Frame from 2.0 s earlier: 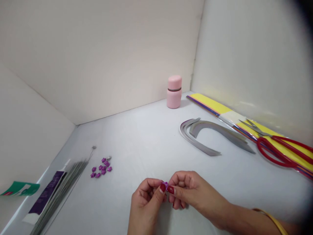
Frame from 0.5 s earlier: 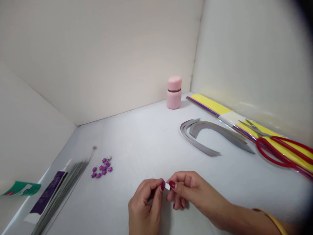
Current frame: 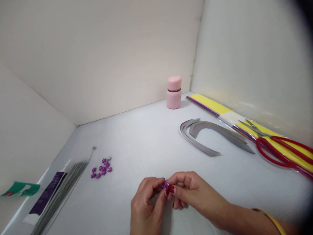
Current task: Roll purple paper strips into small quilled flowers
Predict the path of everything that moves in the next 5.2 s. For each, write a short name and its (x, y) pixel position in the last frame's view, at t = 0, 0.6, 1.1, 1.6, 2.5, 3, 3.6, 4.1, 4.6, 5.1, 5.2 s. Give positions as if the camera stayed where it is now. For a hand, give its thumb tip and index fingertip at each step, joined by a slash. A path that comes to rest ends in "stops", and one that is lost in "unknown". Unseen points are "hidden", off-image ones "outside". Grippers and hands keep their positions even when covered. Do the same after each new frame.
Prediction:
folded purple paper strip: (165, 185) (166, 186) (168, 188) (144, 188) (144, 192) (145, 196) (146, 196) (144, 191) stops
left hand: (163, 190)/(167, 184) (163, 192)/(170, 185) (165, 195)/(172, 187) (141, 188)/(149, 189) (142, 189)/(146, 193) (142, 193)/(145, 201) (142, 190)/(145, 204) (143, 193)/(144, 202) (143, 194)/(147, 188) stops
right hand: (166, 188)/(166, 193) (169, 185)/(171, 193) (168, 187)/(171, 197) (147, 199)/(152, 199) (143, 196)/(146, 200) (145, 202)/(148, 204) (143, 203)/(147, 206) (142, 194)/(145, 194) (142, 193)/(148, 187) (145, 192)/(148, 190) (145, 193)/(147, 191)

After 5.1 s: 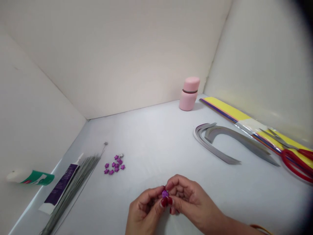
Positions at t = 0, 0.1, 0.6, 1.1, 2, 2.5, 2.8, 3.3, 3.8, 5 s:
folded purple paper strip: (165, 194) (166, 194) (165, 196) (164, 194) (166, 197) (170, 201) (170, 201) (168, 200) (169, 204) (167, 202)
left hand: (166, 199)/(164, 190) (166, 199)/(164, 190) (165, 198)/(166, 191) (164, 195)/(162, 189) (167, 199)/(166, 193) (168, 202)/(170, 198) (168, 203)/(171, 199) (168, 202)/(169, 198) (173, 207)/(174, 202) (169, 204)/(168, 198)
right hand: (166, 196)/(167, 194) (166, 197)/(166, 194) (166, 200)/(169, 199) (167, 195)/(171, 198) (168, 207)/(167, 188) (174, 213)/(163, 184) (172, 212)/(163, 184) (172, 207)/(164, 183) (174, 207)/(164, 183) (171, 200)/(173, 197)

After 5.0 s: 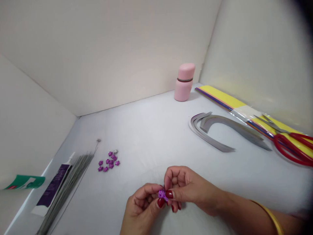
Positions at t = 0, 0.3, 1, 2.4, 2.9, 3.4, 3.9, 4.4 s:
folded purple paper strip: (162, 195) (162, 194) (163, 195) (162, 194) (161, 192) (161, 193) (164, 196) (167, 205)
left hand: (164, 198)/(163, 191) (164, 198)/(162, 190) (167, 199)/(166, 193) (162, 200)/(164, 192) (160, 192)/(160, 191) (153, 195)/(160, 199) (154, 197)/(161, 205) (158, 203)/(164, 201)
right hand: (165, 194)/(168, 190) (164, 195)/(167, 187) (165, 199)/(166, 187) (161, 191)/(166, 196) (161, 191)/(166, 199) (164, 192)/(167, 203) (160, 186)/(164, 204) (161, 194)/(169, 212)

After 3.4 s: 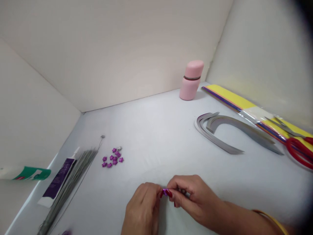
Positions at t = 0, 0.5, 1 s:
folded purple paper strip: (165, 192) (169, 195) (172, 205)
left hand: (157, 193)/(165, 199) (159, 196)/(165, 204) (163, 202)/(169, 201)
right hand: (169, 192)/(172, 203) (166, 186)/(168, 203) (167, 193)/(174, 212)

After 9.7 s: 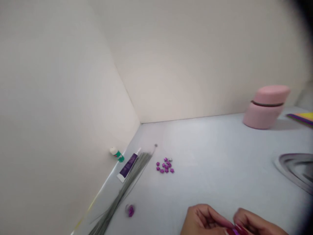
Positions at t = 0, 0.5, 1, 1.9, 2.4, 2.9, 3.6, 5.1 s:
folded purple paper strip: hidden hidden outside (238, 234) outside outside (231, 226) (234, 228)

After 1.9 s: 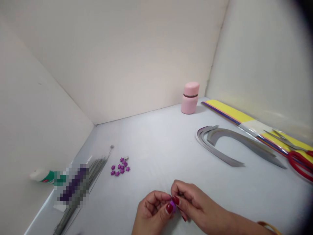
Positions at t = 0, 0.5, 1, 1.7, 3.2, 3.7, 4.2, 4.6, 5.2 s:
left hand: (172, 204)/(170, 202) (173, 207)/(169, 207) (173, 206)/(170, 205) (171, 206)/(174, 198) (176, 208)/(173, 196) unknown
right hand: (172, 196)/(178, 206) (172, 198)/(177, 208) (171, 194)/(176, 204) (172, 193)/(176, 203) (174, 199)/(176, 207) (169, 203)/(177, 212) unknown

